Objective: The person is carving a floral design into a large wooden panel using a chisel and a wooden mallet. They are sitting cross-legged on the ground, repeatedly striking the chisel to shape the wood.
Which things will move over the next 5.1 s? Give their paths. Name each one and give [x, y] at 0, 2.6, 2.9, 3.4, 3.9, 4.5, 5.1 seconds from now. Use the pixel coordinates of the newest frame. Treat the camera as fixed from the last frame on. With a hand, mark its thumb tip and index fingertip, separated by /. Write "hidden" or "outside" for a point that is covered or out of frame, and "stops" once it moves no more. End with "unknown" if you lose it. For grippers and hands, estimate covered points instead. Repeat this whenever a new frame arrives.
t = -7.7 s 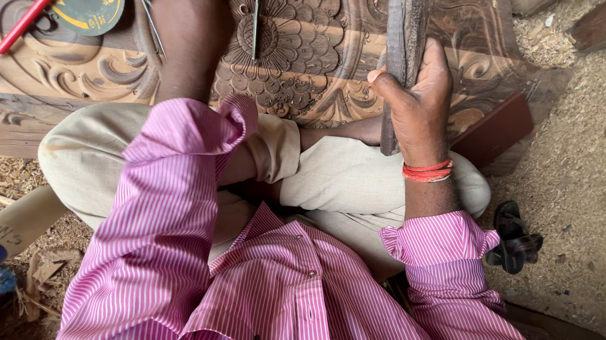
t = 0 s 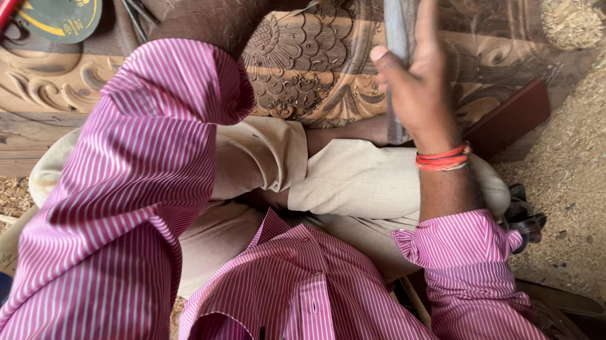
dark wooden mallet stick: [399, 52] [399, 53] [420, 54] [414, 54] [414, 53] [411, 39] [403, 39]
short steel chisel: [144, 11] [144, 11] [144, 11] [144, 11] [144, 11] [144, 11] outside
right hand: [398, 35]/outside [380, 51]/outside [401, 52]/outside [390, 60]/outside [389, 64]/[443, 7] [385, 65]/[434, 8] [378, 63]/[427, 4]

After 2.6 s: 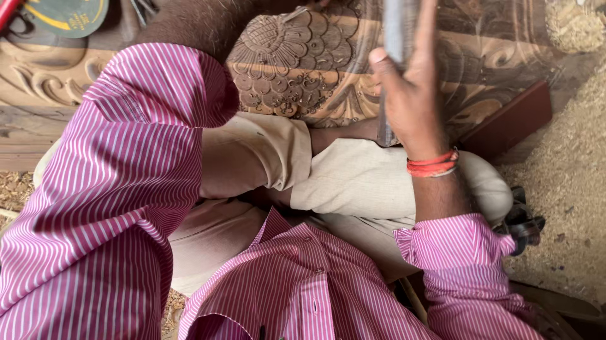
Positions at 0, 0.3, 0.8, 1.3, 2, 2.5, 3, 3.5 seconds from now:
dark wooden mallet stick: [397, 52] [417, 53] [412, 53] [412, 52] [409, 39] [401, 39] [401, 41] [401, 47]
short steel chisel: [138, 12] [138, 12] [138, 12] [138, 12] [138, 12] outside outside [237, 13]
right hand: [378, 50]/outside [399, 50]/outside [388, 59]/outside [387, 63]/[440, 6] [383, 65]/[432, 8] [376, 62]/[425, 4] [378, 61]/[431, 3] [377, 60]/[431, 1]

